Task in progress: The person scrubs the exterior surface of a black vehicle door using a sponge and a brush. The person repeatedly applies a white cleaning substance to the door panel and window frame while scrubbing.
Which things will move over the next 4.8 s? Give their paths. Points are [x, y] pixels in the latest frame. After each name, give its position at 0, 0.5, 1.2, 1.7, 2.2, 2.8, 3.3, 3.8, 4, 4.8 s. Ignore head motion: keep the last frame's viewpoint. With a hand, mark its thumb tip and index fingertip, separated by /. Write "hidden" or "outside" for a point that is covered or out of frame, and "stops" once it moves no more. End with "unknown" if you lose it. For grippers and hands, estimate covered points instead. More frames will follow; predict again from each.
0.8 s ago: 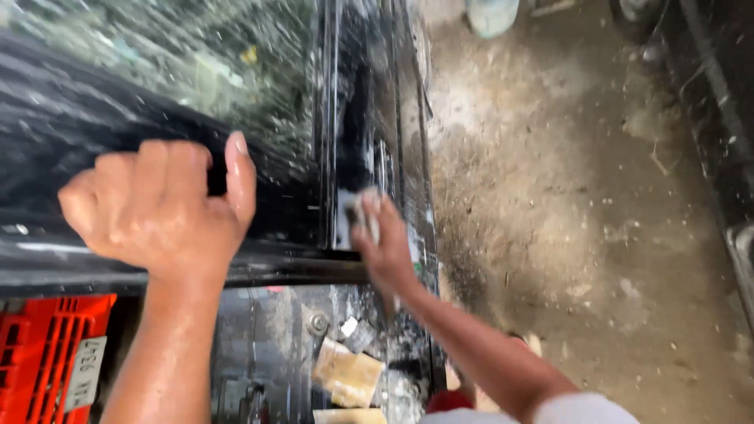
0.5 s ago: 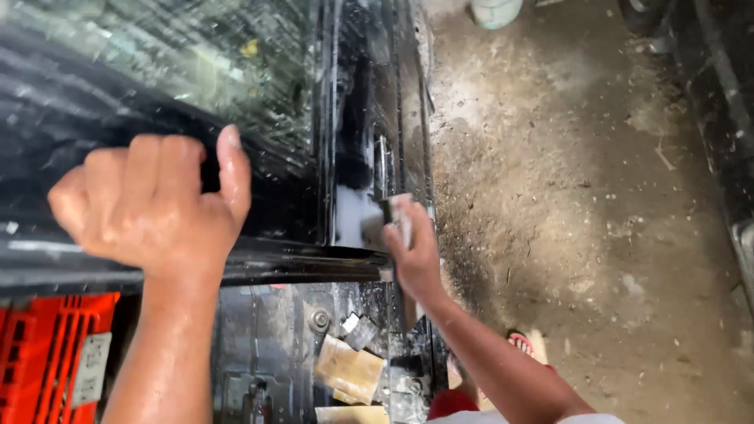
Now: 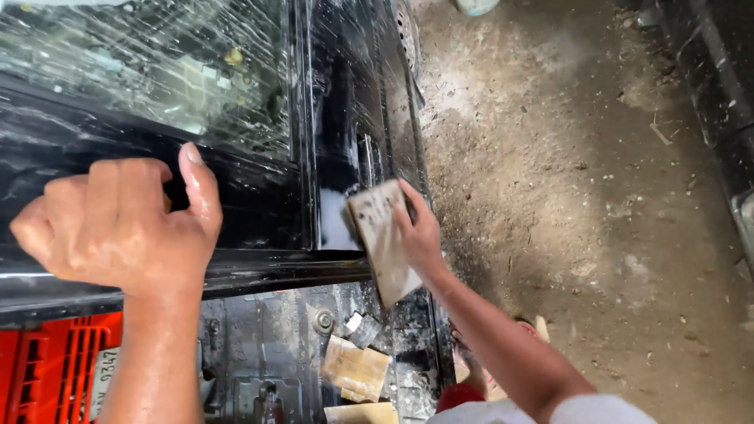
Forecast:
flat sanding block with black backing: [383, 241] [384, 258] [410, 259] [384, 281] [378, 289] [376, 284] [373, 290] [376, 263] [378, 265] [392, 279]
orange-brown sponge: hidden [146, 209] [139, 212] [156, 208] [176, 209] hidden hidden [288, 382] [290, 373] [191, 234]
left hand: [182, 155]/[158, 189] [168, 151]/[159, 194] [152, 157]/[152, 199] [166, 154]/[170, 191] [179, 158]/[174, 191] [187, 161]/[175, 189] unknown
right hand: [397, 205]/[399, 182] [386, 231]/[386, 241] [393, 255]/[404, 230] [367, 248]/[379, 231] [367, 241]/[376, 228] [361, 242]/[374, 228] [364, 243]/[374, 228] [362, 223]/[374, 211] [362, 225]/[375, 213] [387, 241]/[389, 230]

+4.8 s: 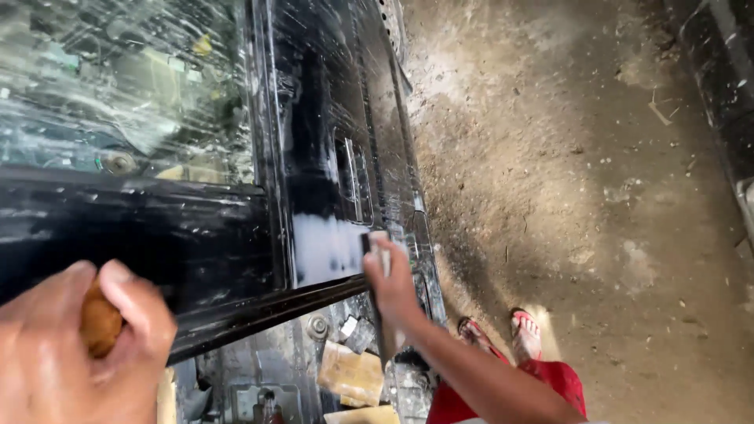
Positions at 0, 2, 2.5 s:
flat sanding block with black backing: [381, 294] [372, 278] [368, 303]
left hand: [105, 265]/[85, 322] [111, 278]/[91, 288] [111, 272]/[108, 321]
right hand: [371, 253]/[374, 237] [367, 254]/[370, 233] [360, 271]/[365, 244]

